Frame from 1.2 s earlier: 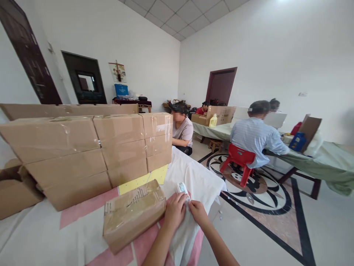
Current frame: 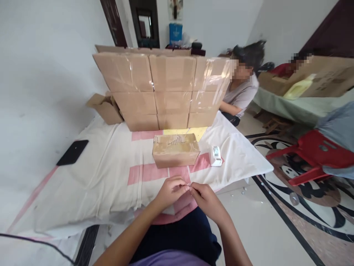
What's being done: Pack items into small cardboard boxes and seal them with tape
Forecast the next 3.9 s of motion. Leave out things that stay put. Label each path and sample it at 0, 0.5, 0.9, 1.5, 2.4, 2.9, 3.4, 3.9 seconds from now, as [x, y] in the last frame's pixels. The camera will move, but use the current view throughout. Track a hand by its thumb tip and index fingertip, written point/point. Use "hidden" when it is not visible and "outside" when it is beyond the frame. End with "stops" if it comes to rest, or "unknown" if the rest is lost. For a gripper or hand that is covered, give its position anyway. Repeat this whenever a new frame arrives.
small cardboard box: [176, 150] [176, 150] [175, 146] [175, 147] [167, 166] [245, 131] [223, 117] [223, 117]
left hand: [190, 186]/[189, 190] [156, 140]/[152, 150] [162, 141]/[158, 146] [159, 140]/[154, 132] [146, 174]/[155, 169] [150, 173]/[154, 162] [146, 172]/[148, 162] [107, 112]/[100, 113]
right hand: [189, 188]/[195, 198] [191, 148]/[190, 138] [183, 147]/[179, 140] [183, 146]/[179, 141] [188, 183]/[192, 150] [247, 141]/[265, 138] unknown

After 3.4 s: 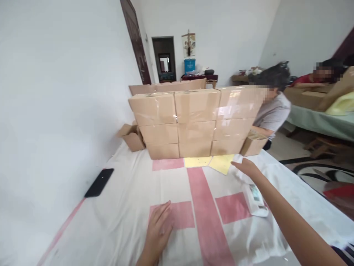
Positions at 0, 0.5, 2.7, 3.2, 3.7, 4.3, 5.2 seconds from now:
small cardboard box: [133, 137] [133, 137] hidden hidden hidden [197, 200] [200, 207]
blue and yellow snack packet: hidden [141, 139] [190, 253] [200, 177] [199, 203] hidden hidden
left hand: [167, 219]/[170, 206] [131, 141]/[124, 143] unknown

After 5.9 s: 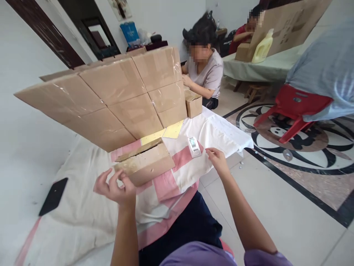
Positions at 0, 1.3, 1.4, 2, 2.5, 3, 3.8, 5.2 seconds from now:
small cardboard box: [144, 163] [144, 163] [144, 163] [144, 163] [144, 163] [144, 163] [146, 161] [151, 161]
left hand: [128, 174]/[128, 170] [192, 140]/[194, 135] [193, 140]/[193, 135] [192, 140]/[193, 135] [190, 155]/[193, 149] [143, 178]/[147, 180] [115, 164]/[111, 172] [130, 176]/[127, 164]
right hand: [207, 150]/[205, 150] [194, 143]/[196, 145] [194, 145]/[196, 146] [196, 158]/[201, 160] [195, 163]/[196, 167] [169, 165]/[166, 153] [145, 154]/[141, 149] [145, 154]/[141, 150]

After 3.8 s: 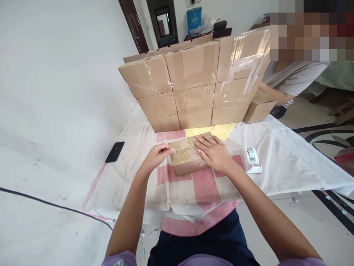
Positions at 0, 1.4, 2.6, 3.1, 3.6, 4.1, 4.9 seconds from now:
small cardboard box: [191, 154] [190, 154] [303, 128] [268, 124] [275, 122] stops
small cardboard box: hidden hidden hidden hidden [135, 109] [135, 109] [156, 130]
left hand: [173, 149]/[168, 155] [181, 165]/[180, 153] [185, 171]/[185, 157] [186, 171]/[188, 166] [181, 172]/[182, 176] [138, 119]/[125, 117] unknown
right hand: [199, 150]/[194, 142] [200, 150]/[195, 143] [298, 144]/[348, 136] [266, 137]/[292, 127] [192, 142]/[196, 142] [141, 122]/[140, 116] [138, 132]/[134, 127]

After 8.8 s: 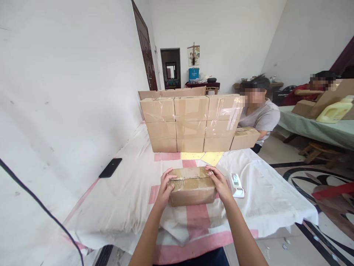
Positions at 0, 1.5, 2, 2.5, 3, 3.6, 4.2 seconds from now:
left hand: [172, 184]/[176, 178] [247, 210]/[247, 191] [238, 196]/[238, 177] [238, 196]/[238, 176] [241, 197]/[237, 179] [239, 196]/[236, 179] [239, 194]/[235, 178]
right hand: [209, 172]/[206, 169] [242, 181]/[239, 183] [241, 185]/[243, 182] [238, 183]/[243, 181] [243, 188]/[251, 193] [245, 197]/[251, 198] [239, 189]/[238, 198]

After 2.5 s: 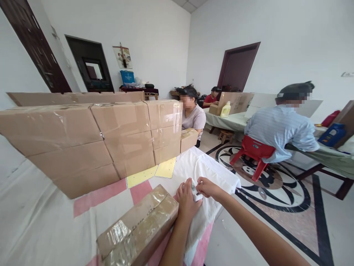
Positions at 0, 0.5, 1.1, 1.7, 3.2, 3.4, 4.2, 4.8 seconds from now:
small cardboard box: [139, 228] [139, 228] [139, 228] [139, 228] [139, 228] [139, 228] [145, 233] [144, 228]
left hand: [198, 199]/[193, 179] [200, 198]/[193, 182] [199, 199]/[192, 183] [198, 197]/[192, 182] [201, 207]/[201, 195] [205, 225]/[206, 218] [99, 261]/[103, 261] [113, 244]/[109, 253]
right hand: [195, 188]/[198, 183] [201, 192]/[207, 191] [204, 199]/[208, 196] [198, 194]/[199, 203] [212, 207]/[206, 215] [204, 231]/[200, 234] [164, 209]/[154, 199] [159, 210]/[150, 201]

